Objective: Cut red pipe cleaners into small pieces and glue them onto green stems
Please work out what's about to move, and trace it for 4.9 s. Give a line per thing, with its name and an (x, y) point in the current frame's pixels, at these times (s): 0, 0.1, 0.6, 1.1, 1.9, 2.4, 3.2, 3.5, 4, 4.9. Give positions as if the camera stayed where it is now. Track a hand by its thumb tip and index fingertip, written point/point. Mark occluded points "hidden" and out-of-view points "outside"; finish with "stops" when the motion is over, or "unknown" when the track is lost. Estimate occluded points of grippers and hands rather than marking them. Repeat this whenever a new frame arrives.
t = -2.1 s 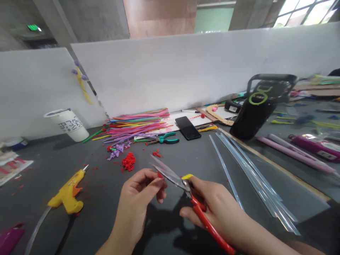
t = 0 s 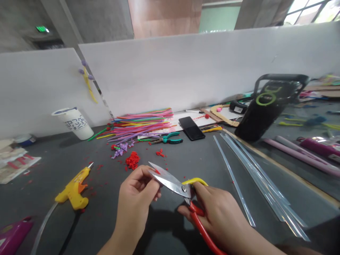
red and yellow handled scissors: (185, 190) (185, 190) (184, 190) (182, 190) (183, 190) (198, 163) (193, 163) (191, 163) (196, 162) (194, 164)
small red pipe cleaner piece: (157, 172) (157, 172) (157, 173) (155, 172) (156, 174) (178, 188) (183, 187) (181, 186) (144, 160) hidden
left hand: (157, 181)/(157, 181) (157, 180)/(157, 179) (157, 179)/(158, 180) (156, 179)/(154, 181) (157, 179)/(155, 180) (182, 193)/(177, 195) (182, 195)/(178, 200) (184, 191)/(180, 194) (144, 164)/(144, 168) (130, 152)/(132, 154)
right hand: (179, 207)/(194, 200) (180, 207)/(194, 200) (178, 209)/(193, 200) (178, 205)/(193, 200) (179, 206)/(194, 204) (189, 185)/(190, 191) (187, 185)/(187, 186) (185, 181)/(188, 185) (189, 178)/(191, 182) (191, 178)/(195, 182)

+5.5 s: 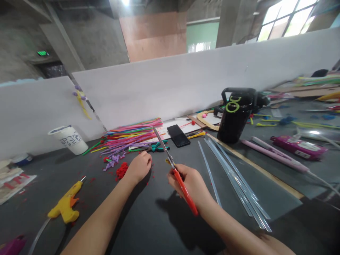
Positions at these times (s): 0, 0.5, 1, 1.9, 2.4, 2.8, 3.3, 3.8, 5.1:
red and yellow handled scissors: (173, 166) (167, 170) (173, 164) (173, 165) (175, 161) (175, 163) (166, 175) (170, 188) (168, 191)
small red pipe cleaner piece: hidden (159, 187) (163, 183) (158, 186) (159, 187) (159, 189) (159, 190) (140, 178) (137, 175)
left hand: (152, 161)/(153, 163) (160, 185)/(156, 179) (166, 198)/(162, 198) (160, 189)/(157, 192) (161, 190)/(158, 194) (162, 191)/(158, 195) (164, 191)/(161, 195) (140, 179)/(139, 181) (138, 179)/(138, 182)
right hand: (170, 176)/(174, 182) (160, 184)/(163, 187) (166, 179)/(167, 182) (165, 178)/(168, 182) (167, 178)/(167, 179) (165, 176)/(169, 183) (162, 190)/(163, 192) (162, 209)/(174, 198) (162, 207)/(177, 201)

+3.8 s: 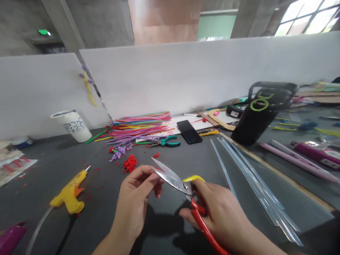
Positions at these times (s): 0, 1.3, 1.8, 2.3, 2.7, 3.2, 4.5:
red and yellow handled scissors: (187, 188) (185, 191) (185, 189) (195, 172) (191, 177) (188, 177) (189, 193)
small red pipe cleaner piece: (159, 174) (156, 171) (155, 168) (182, 197) (185, 200) (175, 185) (158, 171)
left hand: (159, 175)/(158, 178) (157, 175)/(157, 179) (155, 175)/(154, 176) (185, 199)/(182, 205) (186, 197)/(184, 201) (179, 189)/(175, 190) (164, 177)/(162, 180)
right hand: (180, 210)/(191, 199) (181, 208)/(194, 201) (181, 207)/(197, 204) (184, 191)/(183, 193) (186, 197)/(189, 199) (183, 195)/(190, 197) (184, 213)/(199, 209)

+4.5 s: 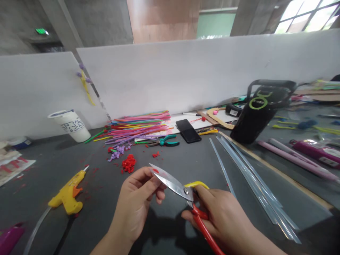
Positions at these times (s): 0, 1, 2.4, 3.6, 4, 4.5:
red and yellow handled scissors: (187, 192) (190, 179) (190, 172) (189, 184) (190, 193) (189, 192)
small red pipe cleaner piece: (156, 171) (181, 195) (180, 192) (160, 173) stops
left hand: (161, 177)/(160, 179) (188, 203)/(182, 204) (178, 195)/(177, 203) (162, 175)/(161, 177) (162, 178)/(162, 179) (158, 181)/(160, 181)
right hand: (182, 212)/(197, 208) (183, 199)/(187, 201) (181, 192)/(181, 193) (181, 202)/(195, 198) (184, 216)/(197, 205) (183, 213)/(198, 204)

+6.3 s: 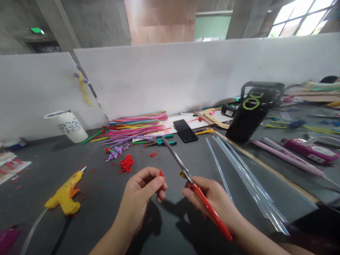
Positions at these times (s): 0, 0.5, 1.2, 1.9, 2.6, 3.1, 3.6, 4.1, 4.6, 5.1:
red and yellow handled scissors: (189, 178) (181, 173) (186, 163) (184, 167) (183, 184) (180, 189) (180, 188) (179, 188) (185, 166) (186, 161)
small red pipe cleaner piece: (161, 174) (176, 192) (176, 190) (175, 188) (156, 171) (153, 168) (152, 167) (152, 165) (157, 171) hidden
left hand: (164, 178)/(162, 182) (176, 195)/(176, 198) (182, 196)/(177, 198) (179, 191)/(174, 195) (156, 175)/(155, 176) (154, 176)/(154, 177) (152, 176)/(153, 177) (152, 174)/(152, 173) (155, 171)/(154, 174) (124, 158)/(126, 163)
right hand: (182, 190)/(192, 199) (177, 190)/(180, 193) (175, 179)/(178, 186) (176, 184)/(178, 186) (175, 210)/(189, 198) (173, 212)/(186, 200) (173, 207)/(186, 200) (174, 206)/(187, 203) (185, 172)/(183, 190) (185, 164)/(183, 181)

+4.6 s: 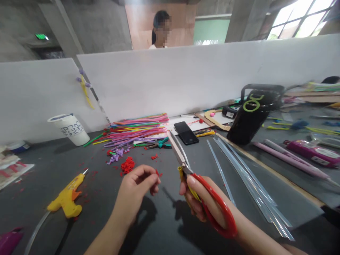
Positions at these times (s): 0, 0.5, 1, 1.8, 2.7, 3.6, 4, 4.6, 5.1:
red and yellow handled scissors: (186, 169) (187, 163) (198, 155) (202, 153) (178, 165) (180, 172) (180, 174) (183, 191) (180, 192)
small red pipe cleaner piece: hidden hidden hidden hidden (169, 183) (175, 185) (176, 186) (157, 173) (151, 173)
left hand: (157, 174)/(155, 176) (126, 160)/(127, 165) (148, 166)/(151, 165) (154, 157)/(155, 156) (172, 182)/(165, 177) (177, 191)/(176, 189) (177, 194)/(177, 193) (156, 179)/(155, 182) (153, 178)/(153, 180)
right hand: (186, 175)/(184, 193) (186, 167)/(185, 184) (196, 158)/(191, 175) (202, 156)/(195, 173) (170, 181)/(172, 185) (180, 188)/(180, 189) (180, 189)/(182, 190) (173, 214)/(186, 201) (174, 211)/(186, 200)

